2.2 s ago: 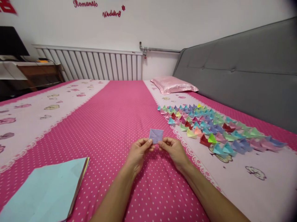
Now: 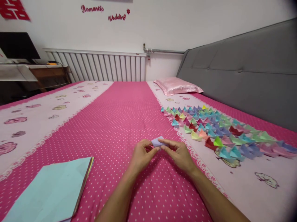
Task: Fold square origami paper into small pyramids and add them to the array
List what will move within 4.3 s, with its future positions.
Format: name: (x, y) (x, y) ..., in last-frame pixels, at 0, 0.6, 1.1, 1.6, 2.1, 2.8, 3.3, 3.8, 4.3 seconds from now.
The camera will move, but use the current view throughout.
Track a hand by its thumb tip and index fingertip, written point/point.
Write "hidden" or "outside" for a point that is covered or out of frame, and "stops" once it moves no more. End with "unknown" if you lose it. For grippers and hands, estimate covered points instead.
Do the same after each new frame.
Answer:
purple origami paper: (158, 142) (160, 143) (159, 145) (160, 143) (159, 145) stops
left hand: (160, 148)/(158, 148) (161, 146)/(158, 147) (162, 146)/(160, 139) (158, 142)/(156, 143) (160, 146)/(161, 145) (160, 145)/(162, 147) (161, 147)/(162, 146) (159, 145)/(160, 147) (158, 145)/(160, 148)
right hand: (162, 146)/(159, 139) (162, 146)/(159, 140) (162, 145)/(159, 142) (166, 142)/(163, 138) (164, 144)/(162, 139) (166, 142)/(163, 143) stops

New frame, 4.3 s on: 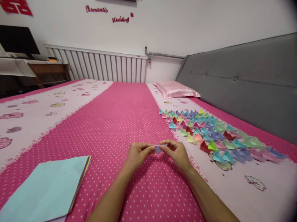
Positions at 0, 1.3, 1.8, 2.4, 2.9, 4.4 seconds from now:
purple origami paper: (158, 149) (154, 144) (155, 147) (155, 147) (158, 144) (158, 147)
left hand: (156, 147)/(157, 150) (157, 146)/(159, 142) (157, 148)/(160, 151) (155, 149)/(155, 136) (160, 147)/(158, 135) (162, 150)/(161, 153)
right hand: (161, 146)/(159, 144) (158, 148)/(157, 144) (160, 150)/(156, 139) (161, 150)/(155, 145) (160, 145)/(160, 138) (163, 143)/(160, 143)

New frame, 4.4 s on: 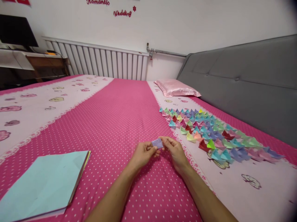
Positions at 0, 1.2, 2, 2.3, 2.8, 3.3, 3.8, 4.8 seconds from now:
purple origami paper: (158, 144) (155, 147) (154, 152) (154, 154) (152, 156) (151, 159) (153, 160) (155, 153)
left hand: (162, 147)/(161, 150) (155, 145)/(155, 146) (153, 150)/(154, 152) (153, 150)/(155, 151) (149, 151)/(152, 152) (143, 153)/(149, 152) (148, 158)/(151, 157) (151, 153)/(151, 153)
right hand: (163, 140)/(159, 140) (157, 146)/(155, 143) (156, 151)/(153, 150) (158, 152)/(154, 151) (156, 157)/(156, 155) (155, 166)/(157, 163) (155, 168)/(157, 165) (160, 155)/(156, 155)

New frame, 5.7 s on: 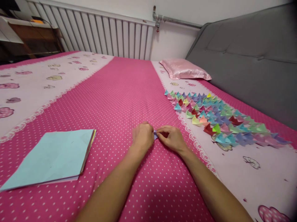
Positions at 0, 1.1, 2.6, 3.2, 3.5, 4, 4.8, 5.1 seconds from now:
left hand: (153, 131)/(152, 133) (155, 132)/(153, 133) (149, 133)/(149, 134) (152, 134)/(150, 135) (151, 134)/(152, 135) (153, 133)/(152, 135) (148, 127)/(147, 132) (153, 133)/(152, 136)
right hand: (159, 134)/(155, 133) (159, 135)/(154, 133) (158, 134)/(156, 135) (155, 134)/(153, 136) (155, 135)/(153, 135) (155, 133)/(153, 133) (163, 135)/(157, 129) (160, 139)/(155, 130)

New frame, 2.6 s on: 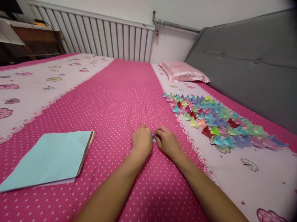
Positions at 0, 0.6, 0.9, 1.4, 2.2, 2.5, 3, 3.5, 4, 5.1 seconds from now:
purple origami paper: (154, 138) (153, 137) (153, 138) (153, 138) (154, 136) (154, 136) (155, 139) (154, 140) (153, 138) (156, 131)
left hand: (148, 135)/(148, 136) (150, 136)/(149, 137) (150, 136)/(150, 137) (151, 135)/(150, 137) (147, 129)/(145, 134) (151, 135)/(150, 138) (148, 135)/(150, 134) (148, 137)/(149, 136) (147, 127)/(150, 133) (149, 124)/(147, 131)
right hand: (156, 136)/(155, 137) (154, 136)/(152, 137) (154, 137)/(151, 137) (153, 135)/(151, 135) (161, 137)/(156, 131) (159, 142)/(153, 132) (153, 144)/(150, 138) (152, 145)/(150, 139) (153, 145)/(155, 132) (164, 134)/(162, 133)

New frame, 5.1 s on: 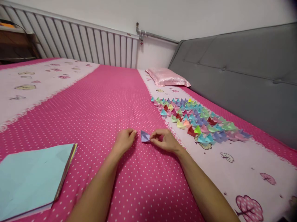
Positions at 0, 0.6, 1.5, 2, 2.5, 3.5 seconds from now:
purple origami paper: (145, 137) (168, 119) stops
left hand: (137, 131)/(136, 139) (137, 131)/(135, 141) (137, 131)/(135, 141) (133, 184)/(137, 172) outside/(115, 216) outside/(116, 209)
right hand: (153, 139)/(151, 139) (173, 123)/(171, 122) (172, 122)/(172, 116) (163, 162)/(165, 154) (175, 175)/(178, 161) (174, 173)/(176, 160)

